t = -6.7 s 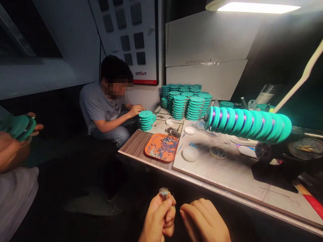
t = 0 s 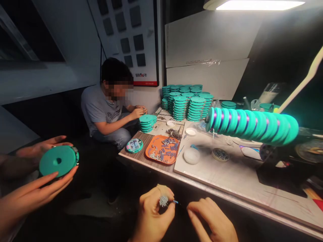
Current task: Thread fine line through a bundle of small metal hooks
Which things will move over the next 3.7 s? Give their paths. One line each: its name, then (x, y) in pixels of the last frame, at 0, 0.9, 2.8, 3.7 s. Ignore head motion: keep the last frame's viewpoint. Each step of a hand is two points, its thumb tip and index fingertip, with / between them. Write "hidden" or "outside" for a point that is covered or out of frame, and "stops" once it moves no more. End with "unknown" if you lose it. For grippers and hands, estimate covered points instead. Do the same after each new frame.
bundle of small silver hooks: (164, 200) (164, 197) (168, 203) (170, 207)
left hand: (170, 201)/(174, 203) (172, 205)/(172, 200) (172, 202)/(174, 200) (178, 202)/(181, 206)

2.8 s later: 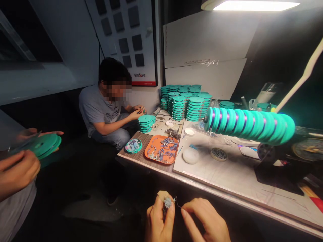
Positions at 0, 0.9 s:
left hand: (172, 202)/(173, 200) (177, 201)/(180, 206)

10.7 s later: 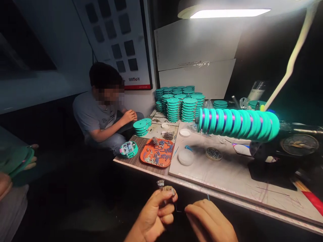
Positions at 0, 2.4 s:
bundle of small silver hooks: (161, 184) (150, 192)
left hand: (174, 194)/(171, 198) (165, 193)/(166, 206)

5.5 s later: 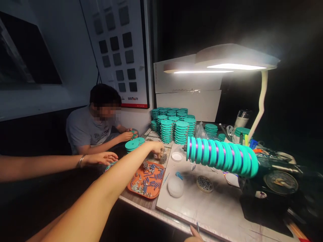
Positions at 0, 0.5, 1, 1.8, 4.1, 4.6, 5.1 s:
bundle of small silver hooks: hidden (156, 221) outside outside hidden (157, 237) outside
dark spiky cluster of metal pins: (160, 156) (166, 221) outside outside (164, 159) stops
thin blue needle tool: hidden hidden (192, 232) outside hidden outside outside
left hand: (169, 147)/(169, 148) (176, 228)/(177, 226) outside outside (166, 155)/(164, 156) (165, 239)/outside outside

